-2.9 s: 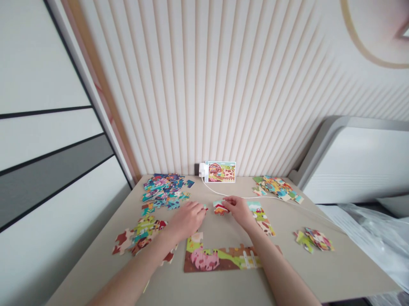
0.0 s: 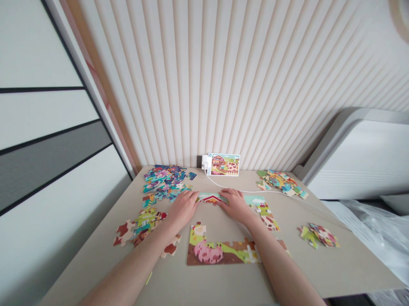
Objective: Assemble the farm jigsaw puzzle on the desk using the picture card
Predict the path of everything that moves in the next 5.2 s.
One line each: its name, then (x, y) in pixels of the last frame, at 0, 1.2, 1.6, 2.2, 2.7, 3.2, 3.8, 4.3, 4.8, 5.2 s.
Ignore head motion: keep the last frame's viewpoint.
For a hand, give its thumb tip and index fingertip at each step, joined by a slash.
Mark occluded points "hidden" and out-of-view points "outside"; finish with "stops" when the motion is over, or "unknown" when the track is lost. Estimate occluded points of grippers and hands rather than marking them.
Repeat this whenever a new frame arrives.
left hand: (198, 201)/(201, 194) (195, 201)/(199, 200) (199, 209)/(203, 207) (206, 268)/(215, 253) stops
right hand: (219, 201)/(218, 194) (222, 198)/(220, 190) (285, 225)/(275, 222) (308, 259)/(299, 257) (309, 253)/(305, 241) (319, 245)/(322, 236) (318, 239)/(327, 229) (321, 241)/(328, 231) (334, 245)/(340, 232) (352, 250)/(362, 244)

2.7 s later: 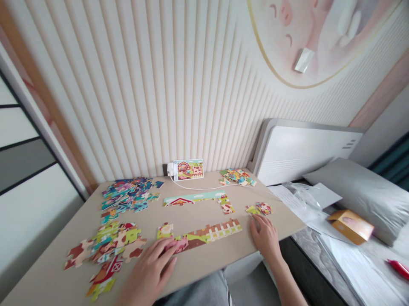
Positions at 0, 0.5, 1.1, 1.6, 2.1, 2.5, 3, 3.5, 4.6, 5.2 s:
red and purple barn door puzzle piece: hidden hidden hidden hidden hidden hidden (278, 211) (241, 205) hidden (183, 206)
left hand: (172, 259)/(181, 244) (172, 258)/(181, 244) (173, 259)/(180, 245) (173, 259)/(180, 244) (172, 259)/(180, 244) (173, 259)/(180, 243) (172, 258)/(181, 243) (171, 258)/(182, 243) (159, 233)/(170, 225) (160, 214)/(168, 204)
right hand: (254, 222)/(253, 215) (261, 215)/(263, 209) (261, 211)/(266, 203) (263, 213)/(267, 204) (269, 212)/(272, 202) (277, 211)/(283, 206) (275, 211)/(283, 207) (242, 207)/(245, 211) unknown

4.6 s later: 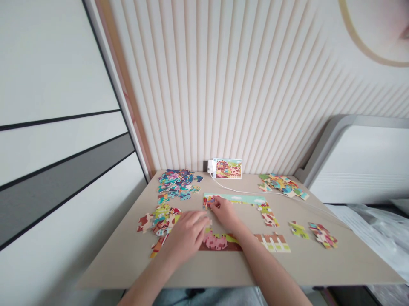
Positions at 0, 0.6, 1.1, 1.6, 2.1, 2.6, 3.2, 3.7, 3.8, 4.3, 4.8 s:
red and purple barn door puzzle piece: hidden (221, 204) (226, 202) (217, 201) (213, 205) (210, 206) (209, 206) stops
left hand: (202, 226)/(212, 221) (200, 207)/(207, 199) (200, 207)/(207, 202) (203, 207)/(208, 195) (209, 214)/(209, 201) (207, 213)/(207, 202) (204, 212)/(206, 202) (202, 214)/(204, 203) (202, 213)/(204, 203) stops

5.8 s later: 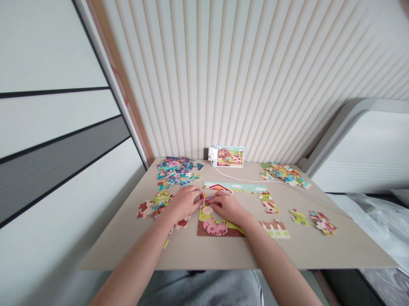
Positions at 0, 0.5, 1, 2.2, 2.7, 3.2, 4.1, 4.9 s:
cream and red patterned puzzle piece: hidden hidden hidden hidden hidden hidden (317, 217) (300, 209)
right hand: (212, 204)/(207, 204) (213, 204)/(208, 205) (212, 204)/(207, 205) (207, 214)/(206, 199) (210, 204)/(207, 204) (211, 207)/(207, 207) (323, 227)/(329, 220) (315, 211)/(315, 205)

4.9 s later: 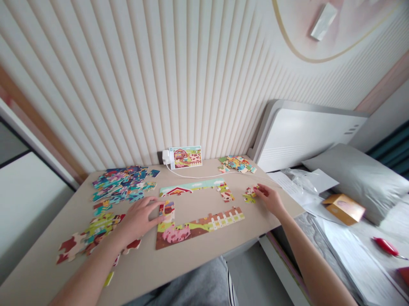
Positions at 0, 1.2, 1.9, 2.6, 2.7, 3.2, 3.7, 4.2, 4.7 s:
dark red multicolored puzzle piece: (261, 190) (274, 190) (260, 201) stops
right hand: (259, 189)/(259, 185) (280, 190)/(279, 190) (270, 194)/(270, 192) (271, 194)/(273, 191) (272, 193)/(273, 190) (186, 241)/(181, 224) (173, 240)/(170, 223) (174, 239)/(169, 225) (181, 245)/(170, 234)

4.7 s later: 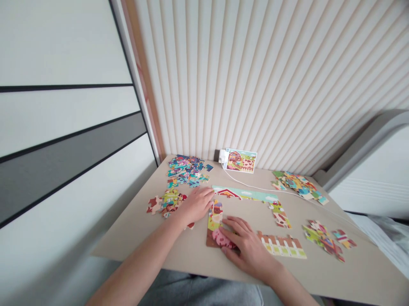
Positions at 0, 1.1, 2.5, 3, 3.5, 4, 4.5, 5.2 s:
red barn window puzzle piece: hidden (186, 204) (218, 196) stops
left hand: (213, 202)/(219, 197) (168, 221)/(180, 208) (208, 193)/(211, 194) (210, 212)/(211, 206) (212, 217)/(214, 204) (213, 215)/(219, 204) stops
right hand: (227, 248)/(219, 231) (187, 200)/(190, 201) (220, 194)/(216, 189) (222, 205)/(215, 202) (222, 204)/(214, 202) (222, 204)/(214, 202) stops

